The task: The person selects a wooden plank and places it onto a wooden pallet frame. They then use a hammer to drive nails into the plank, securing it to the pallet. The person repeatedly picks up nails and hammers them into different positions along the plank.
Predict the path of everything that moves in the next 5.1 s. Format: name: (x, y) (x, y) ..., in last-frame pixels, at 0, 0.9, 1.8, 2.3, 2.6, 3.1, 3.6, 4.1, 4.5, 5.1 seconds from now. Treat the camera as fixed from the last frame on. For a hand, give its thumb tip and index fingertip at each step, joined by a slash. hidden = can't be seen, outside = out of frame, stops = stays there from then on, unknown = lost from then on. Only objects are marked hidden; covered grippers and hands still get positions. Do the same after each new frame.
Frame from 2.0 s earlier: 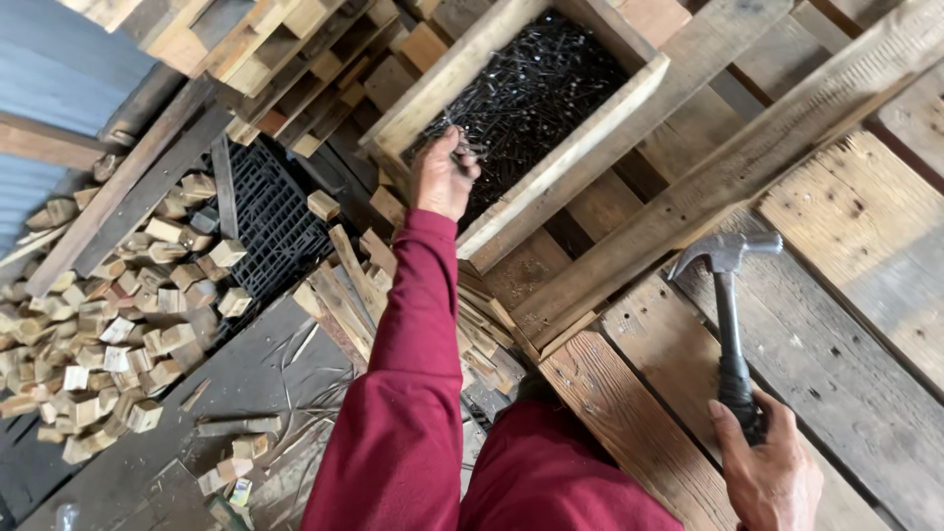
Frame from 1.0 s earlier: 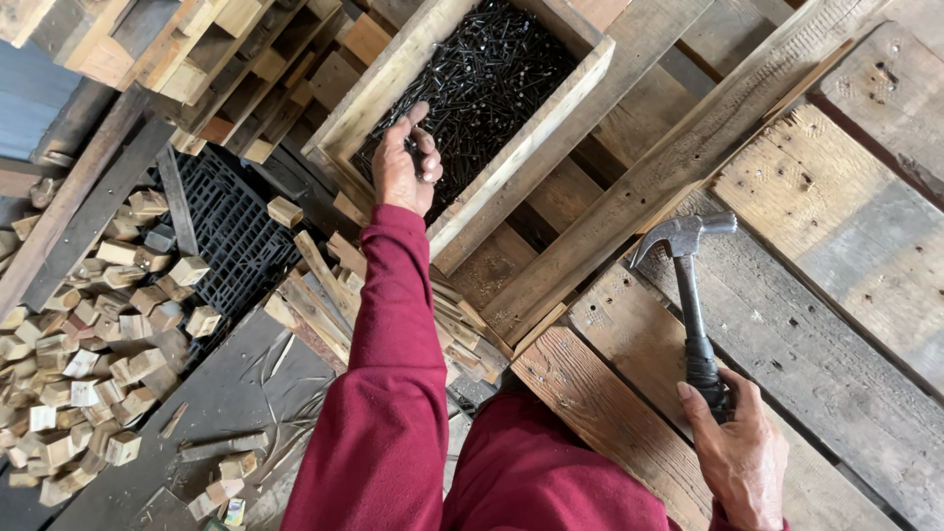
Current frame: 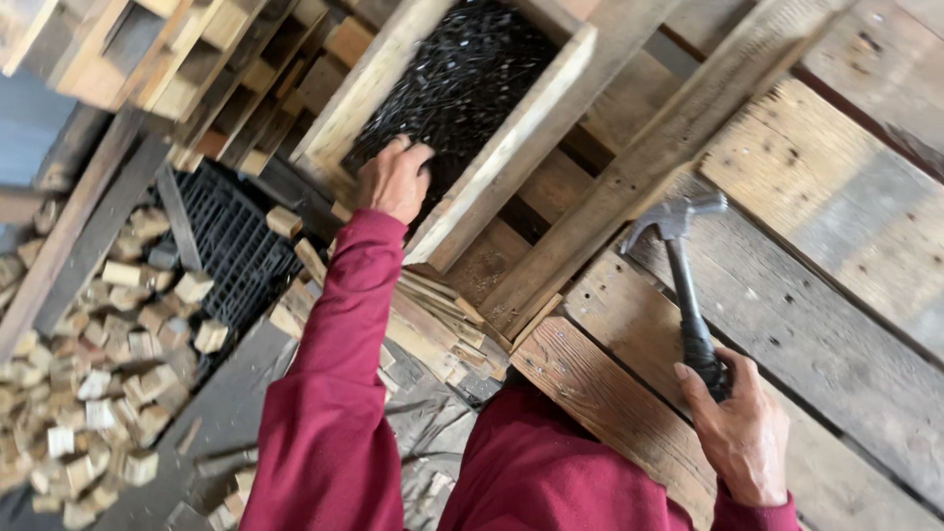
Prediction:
claw hammer with black grip: (687, 295) outside outside outside outside outside outside outside outside outside
handful of dark nails: (413, 156) (732, 239) outside outside outside outside outside outside outside outside
left hand: (422, 172)/(430, 151) (731, 251)/(739, 236) outside outside outside outside outside outside outside outside
right hand: (679, 370)/(716, 353) (889, 530)/(895, 503) outside outside outside outside outside outside outside outside

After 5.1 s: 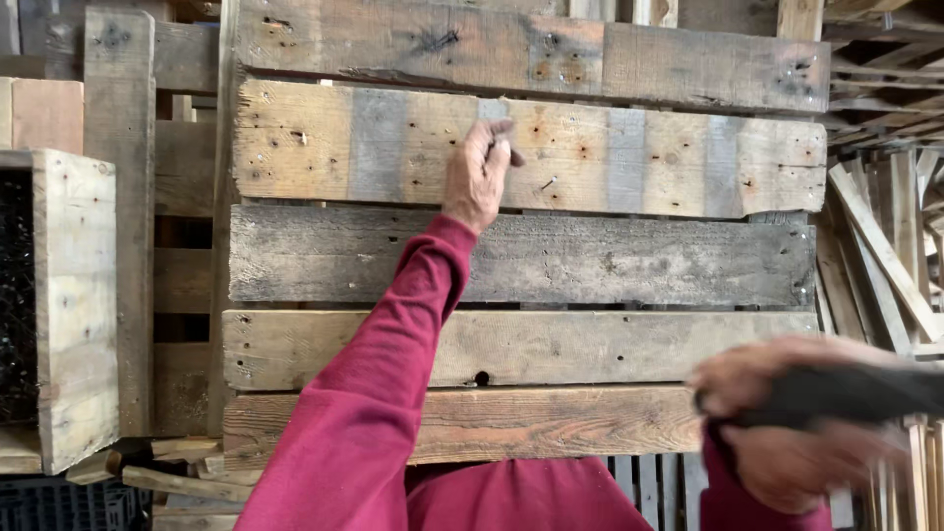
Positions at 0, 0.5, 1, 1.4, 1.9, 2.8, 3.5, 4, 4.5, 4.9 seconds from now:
claw hammer with black grip: (892, 391) (906, 395) (800, 309) (734, 256) (654, 301) (865, 405) (745, 392) (704, 365) (595, 332) (652, 384)
handful of dark nails: (491, 148) (469, 112) (470, 119) (480, 112) (467, 214) (496, 221) (466, 204) (460, 206) (473, 245) (521, 287)
single dark nail: hidden hidden hidden hidden (493, 204) (541, 225) (541, 225) (541, 225) hidden hidden
left hand: (509, 124)/(522, 114) (477, 82)/(471, 70) (481, 89)/(488, 92) (498, 87)/(493, 92) (491, 205)/(496, 214) (513, 211)/(504, 185) (473, 187)/(469, 179) (465, 189)/(466, 192) (470, 206)/(468, 212) (539, 263)/(541, 268)
right hand: (867, 484)/(779, 391) (922, 392)/(838, 381) (924, 406)/(855, 379) (706, 336)/(683, 325) (647, 372)/(633, 358) (771, 434)/(720, 382) (688, 361)/(659, 357) (666, 354)/(640, 352) (607, 377)/(597, 376) (627, 431)/(619, 420)

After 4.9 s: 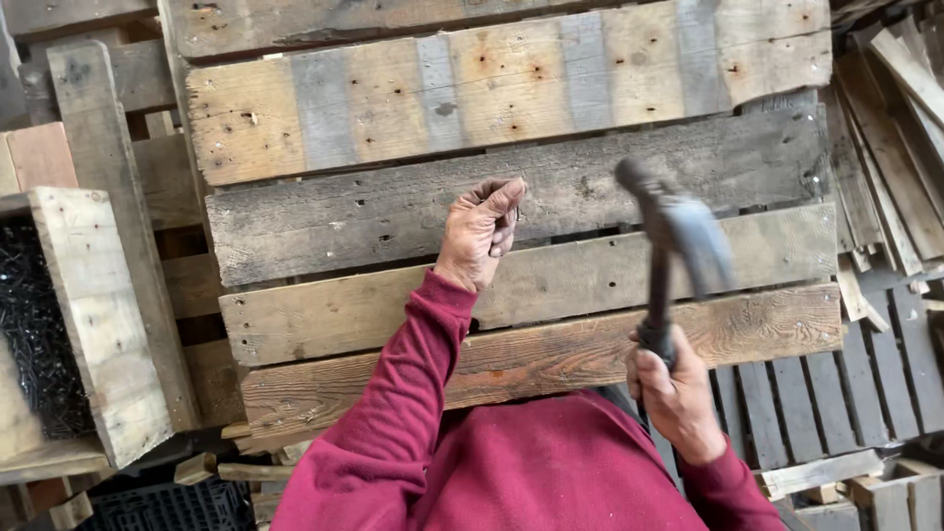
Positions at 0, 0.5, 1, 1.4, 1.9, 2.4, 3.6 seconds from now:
claw hammer with black grip: (658, 292) (618, 311) (605, 306) (852, 475) (828, 469) (745, 400) (646, 355)
handful of dark nails: (499, 215) (488, 209) (513, 223) (454, 193) (461, 197) (451, 195) (514, 269)
single dark nail: (521, 192) (525, 194) (545, 214) stops
left hand: (512, 186)/(516, 191) (528, 205)/(526, 199) (539, 219)/(541, 213) (463, 174)/(470, 174) (468, 174)/(466, 164) (459, 177)/(464, 181) (548, 260)/(548, 249)
right hand: (636, 343)/(630, 336) (616, 359)/(610, 366) (620, 363)/(613, 371) (761, 401)/(701, 394) (718, 392)/(680, 376) (671, 384)/(652, 377) (640, 424)/(625, 422)

